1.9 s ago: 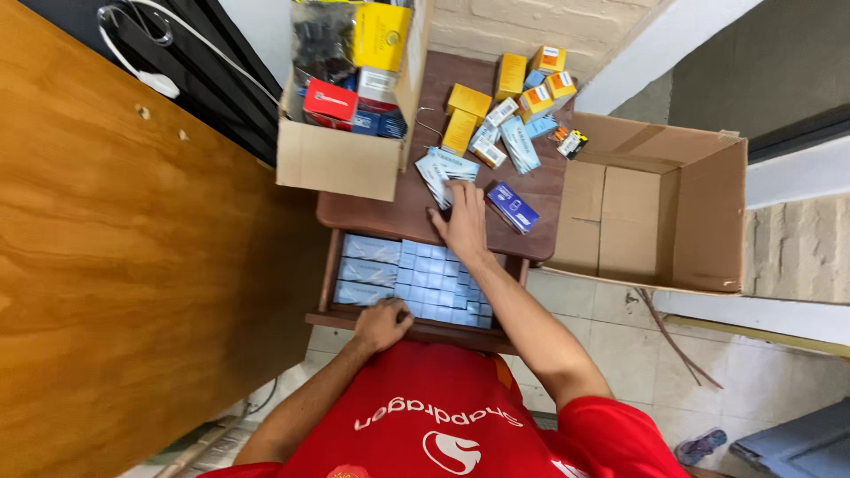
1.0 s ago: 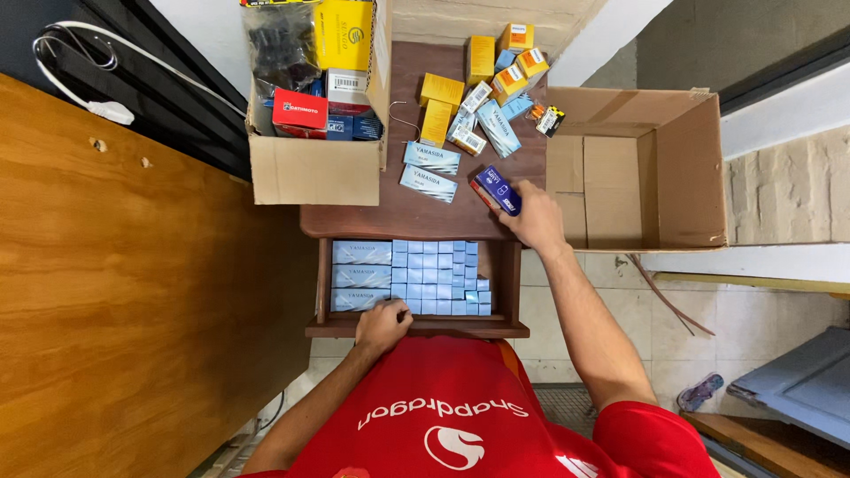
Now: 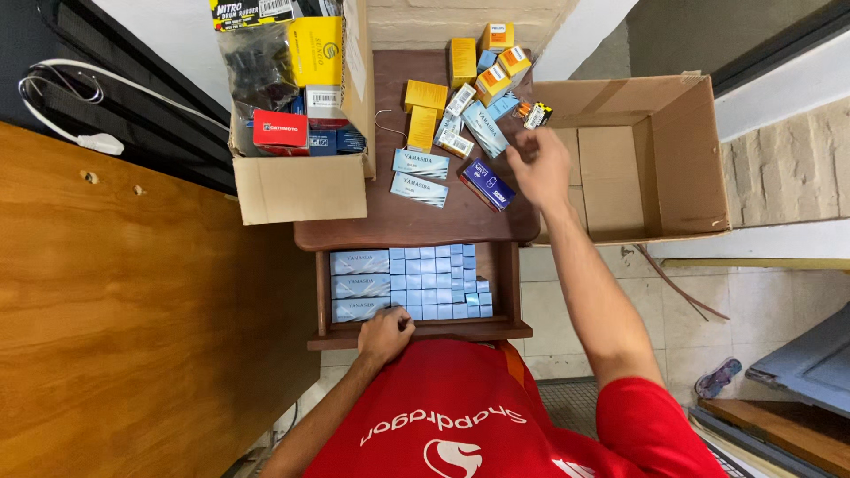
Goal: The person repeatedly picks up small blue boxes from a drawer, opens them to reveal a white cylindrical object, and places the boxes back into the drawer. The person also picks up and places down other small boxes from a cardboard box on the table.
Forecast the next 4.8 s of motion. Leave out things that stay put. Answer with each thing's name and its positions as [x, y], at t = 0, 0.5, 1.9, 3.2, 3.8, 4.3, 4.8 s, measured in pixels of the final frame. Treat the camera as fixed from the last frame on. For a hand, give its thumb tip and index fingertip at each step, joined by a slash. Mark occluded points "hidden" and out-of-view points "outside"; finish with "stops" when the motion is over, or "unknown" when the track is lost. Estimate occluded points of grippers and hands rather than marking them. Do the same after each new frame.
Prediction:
small light blue box: [502, 106] [503, 103] [518, 253] [495, 291] [497, 293] [497, 296] [489, 290]
left hand: [414, 323]/[409, 324] [411, 322]/[408, 320] [539, 271]/[545, 232] [477, 262]/[504, 244] [477, 260]/[505, 251] [474, 261]/[501, 258] [472, 258]/[481, 261]
right hand: [510, 147]/[520, 140] [494, 114]/[521, 88] [519, 263]/[537, 236] [497, 300]/[513, 291] [502, 287]/[518, 290] [500, 286]/[520, 290] [484, 290]/[517, 293]

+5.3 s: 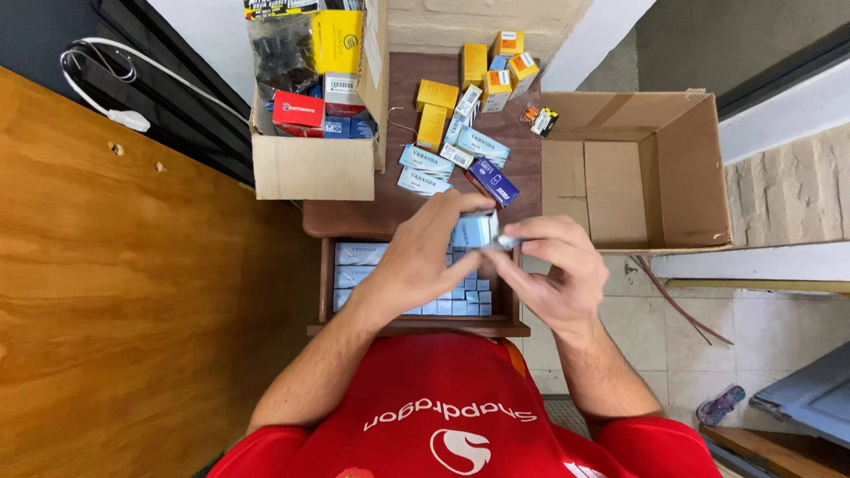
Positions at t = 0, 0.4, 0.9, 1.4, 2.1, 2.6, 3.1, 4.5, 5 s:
small light blue box: [474, 231] [482, 232] [487, 255] [491, 259] [491, 254] [498, 260] [485, 253] [477, 268] [464, 265]
white cylindrical cap: hidden hidden hidden hidden hidden [514, 261] hidden [522, 258] [589, 238]
left hand: [482, 248]/[491, 207] [496, 270]/[505, 206] [503, 270]/[503, 229] [505, 273]/[517, 232] [499, 273]/[513, 230] [512, 291]/[521, 237] [504, 268]/[508, 224] [493, 263]/[499, 256] [487, 259]/[487, 256]
right hand: [481, 249]/[518, 251] [479, 263]/[489, 260] [491, 270]/[497, 229] [515, 261]/[511, 243] [494, 265]/[513, 242] [502, 280]/[517, 283] [534, 253]/[528, 247] [532, 257]/[536, 257] [566, 255]/[582, 227]

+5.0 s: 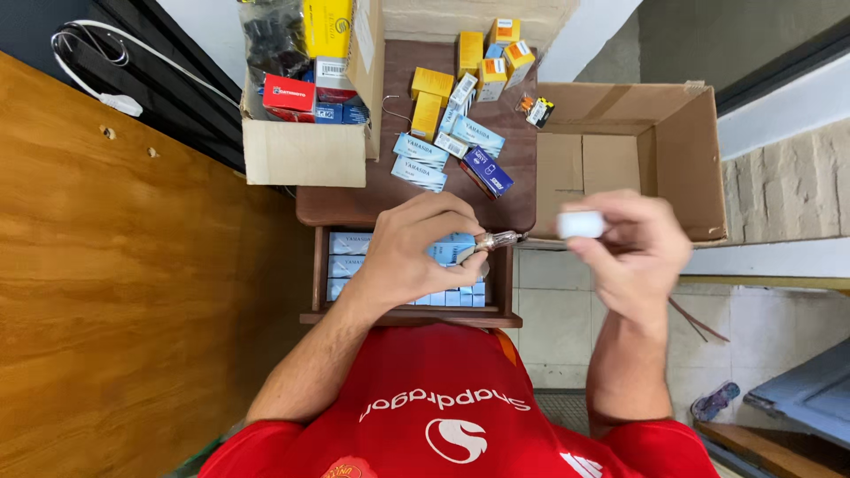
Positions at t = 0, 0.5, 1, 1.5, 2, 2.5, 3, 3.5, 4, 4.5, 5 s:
small light blue box: [453, 250] [452, 247] [452, 237] [461, 241] [462, 243] [465, 245] [463, 242] [462, 230] [443, 241] [435, 252] [438, 255]
white cylindrical cap: [579, 224] [507, 235] [505, 216] [505, 209] [505, 216] [526, 226] [488, 226] [460, 226] hidden hidden hidden
left hand: [476, 244]/[476, 241] [481, 244]/[484, 236] [492, 236]/[488, 223] [502, 238]/[502, 226] [504, 240]/[502, 229] [496, 236]/[506, 228] [459, 197]/[488, 208] [446, 203]/[464, 200] [450, 236]/[463, 213] [440, 237]/[453, 230] [435, 232]/[452, 237]
right hand: [556, 242]/[572, 213] [501, 250]/[519, 225] [486, 243]/[516, 200] [480, 236]/[505, 188] [487, 238]/[506, 199] [522, 242]/[543, 217] [482, 252]/[478, 244] [474, 241]/[486, 220] [467, 249]/[467, 225] [448, 256]/[453, 236] [450, 247]/[451, 229]

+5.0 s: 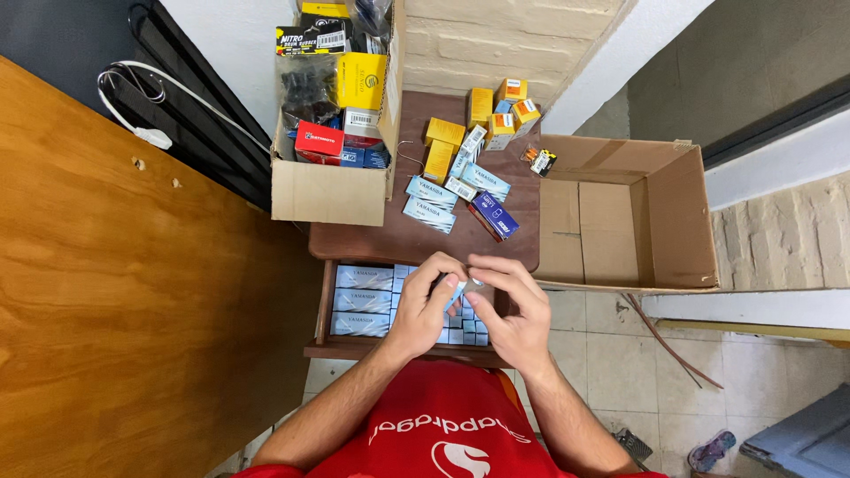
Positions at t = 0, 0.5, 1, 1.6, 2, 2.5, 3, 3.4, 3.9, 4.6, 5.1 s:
small light blue box: [454, 295] [459, 265] [450, 279] [469, 285] [478, 279] [477, 310] [494, 299] [481, 303] stops
left hand: [451, 273]/[467, 278] [460, 274]/[465, 229] [471, 303]/[466, 222] [479, 307]/[494, 228] [479, 295]/[505, 215] [481, 333]/[490, 251] [408, 352]/[403, 342] [406, 350]/[401, 344] [406, 344]/[400, 341] [401, 341]/[398, 340] [400, 339]/[397, 336]
right hand: [467, 288]/[469, 271] [471, 273]/[486, 255] [461, 290]/[456, 278] [472, 295]/[476, 288] [475, 287]/[479, 276] [489, 320]/[489, 299] [496, 310]/[497, 294] [476, 311]/[485, 306] [459, 300]/[484, 291] [510, 160]/[509, 166] [511, 100]/[493, 95]

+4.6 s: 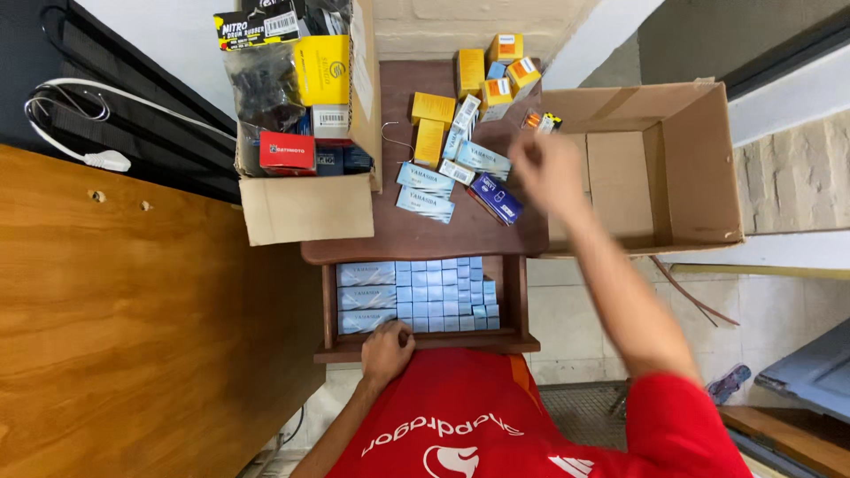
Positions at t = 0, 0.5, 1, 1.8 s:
right hand: [512, 147]/[511, 152] [507, 64]/[486, 59] [505, 69]/[487, 67] [509, 73]/[484, 70]

